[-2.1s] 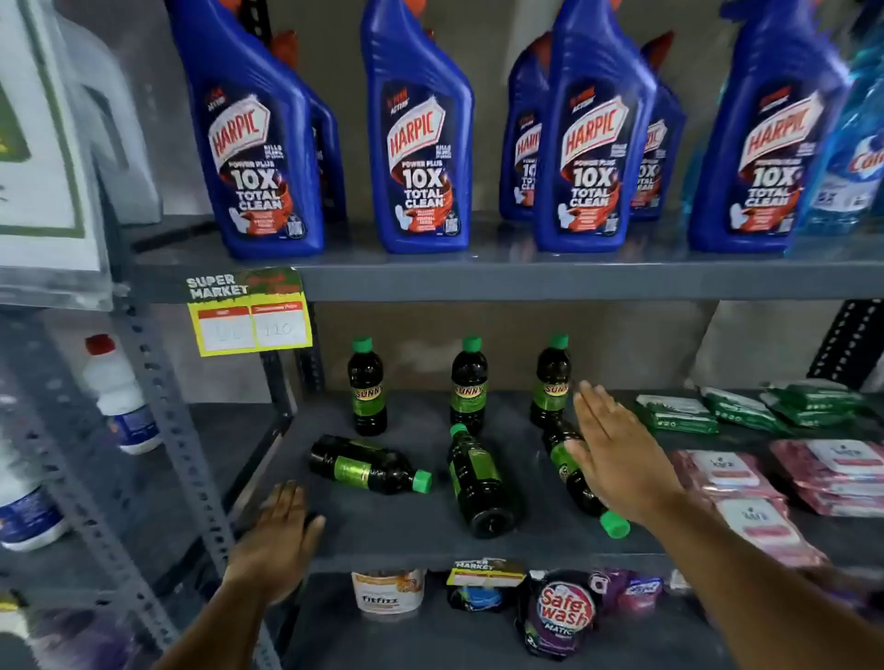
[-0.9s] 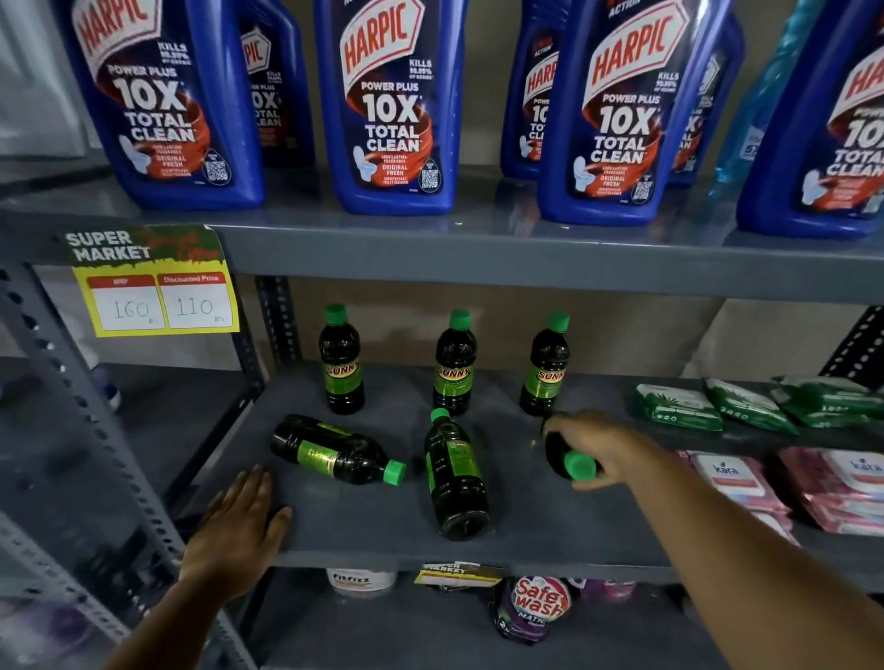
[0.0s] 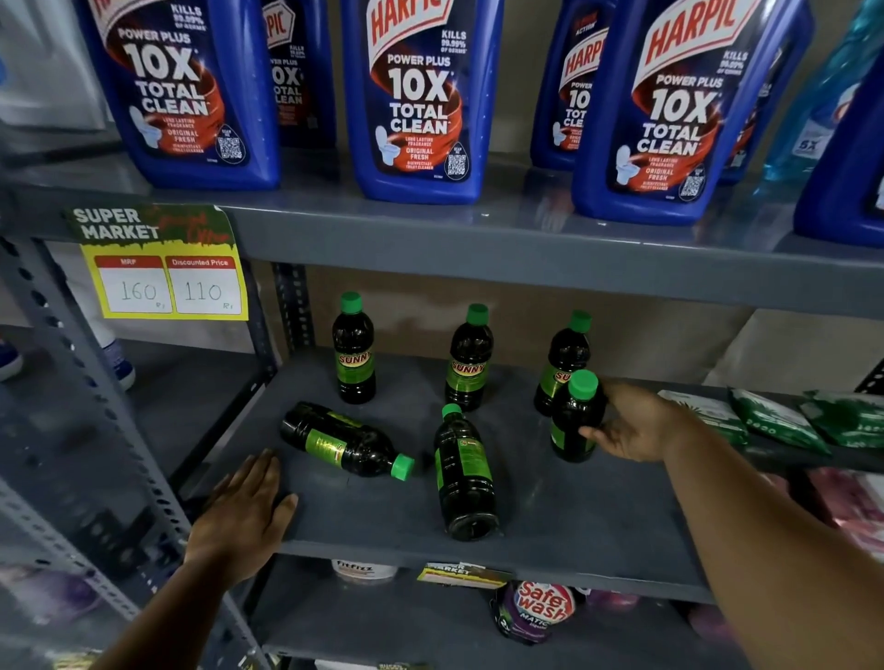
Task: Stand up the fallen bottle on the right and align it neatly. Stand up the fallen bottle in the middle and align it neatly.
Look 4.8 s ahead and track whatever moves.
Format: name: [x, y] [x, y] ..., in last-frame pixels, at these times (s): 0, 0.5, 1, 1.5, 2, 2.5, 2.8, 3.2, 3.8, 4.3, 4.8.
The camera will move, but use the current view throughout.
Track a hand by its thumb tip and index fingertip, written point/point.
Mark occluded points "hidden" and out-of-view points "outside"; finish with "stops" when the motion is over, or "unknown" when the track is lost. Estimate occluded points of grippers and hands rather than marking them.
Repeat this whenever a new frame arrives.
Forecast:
dark Sunny bottle with green cap: [464, 472] [464, 472] [464, 472] [464, 472] [464, 472] [461, 472] [474, 420] [478, 419] [471, 416] [465, 421] [465, 421]
right hand: [588, 383]/[576, 398] [624, 413]/[608, 410] [575, 458]/[595, 422] [552, 468]/[582, 434] [541, 468]/[595, 437] [432, 472]/[480, 445] [439, 449]/[487, 408] [439, 455]/[493, 408] [436, 455]/[487, 407] [437, 463]/[499, 427] [378, 468]/[371, 443]

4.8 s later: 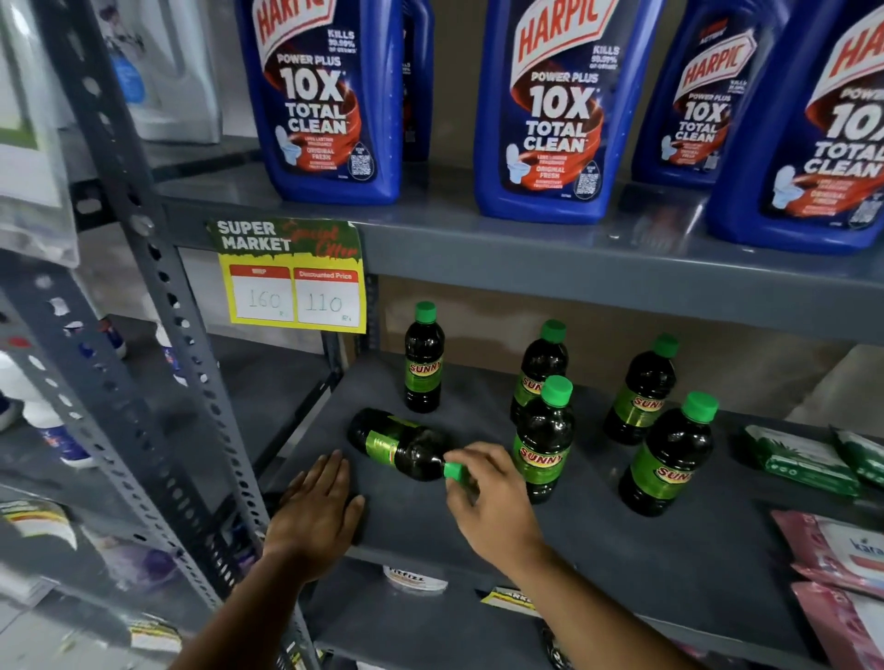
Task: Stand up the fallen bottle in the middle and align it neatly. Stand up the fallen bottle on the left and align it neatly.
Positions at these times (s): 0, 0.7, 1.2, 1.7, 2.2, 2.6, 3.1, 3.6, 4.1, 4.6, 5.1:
dark Sunny bottle with green cap: [668, 459] [668, 459] [668, 459] [668, 459] [668, 459] [668, 459] [668, 459] [668, 459] [668, 459] [670, 455] [670, 513]
dark Sunny bottle with green cap: [543, 443] [543, 443] [543, 443] [543, 443] [543, 443] [543, 443] [541, 443] [546, 484] [543, 496] stops
dark Sunny bottle with green cap: [405, 446] [419, 436] [413, 428] [403, 455] [391, 475] [385, 479] stops
right hand: [451, 483]/[444, 456] [403, 452]/[421, 398] [403, 479]/[420, 428] [397, 513]/[415, 463] [388, 533]/[407, 477] [388, 536]/[446, 456] [513, 486]/[548, 446] [519, 539]/[539, 488] [596, 504]/[641, 476] [632, 489]/[673, 468] [609, 545]/[663, 532]

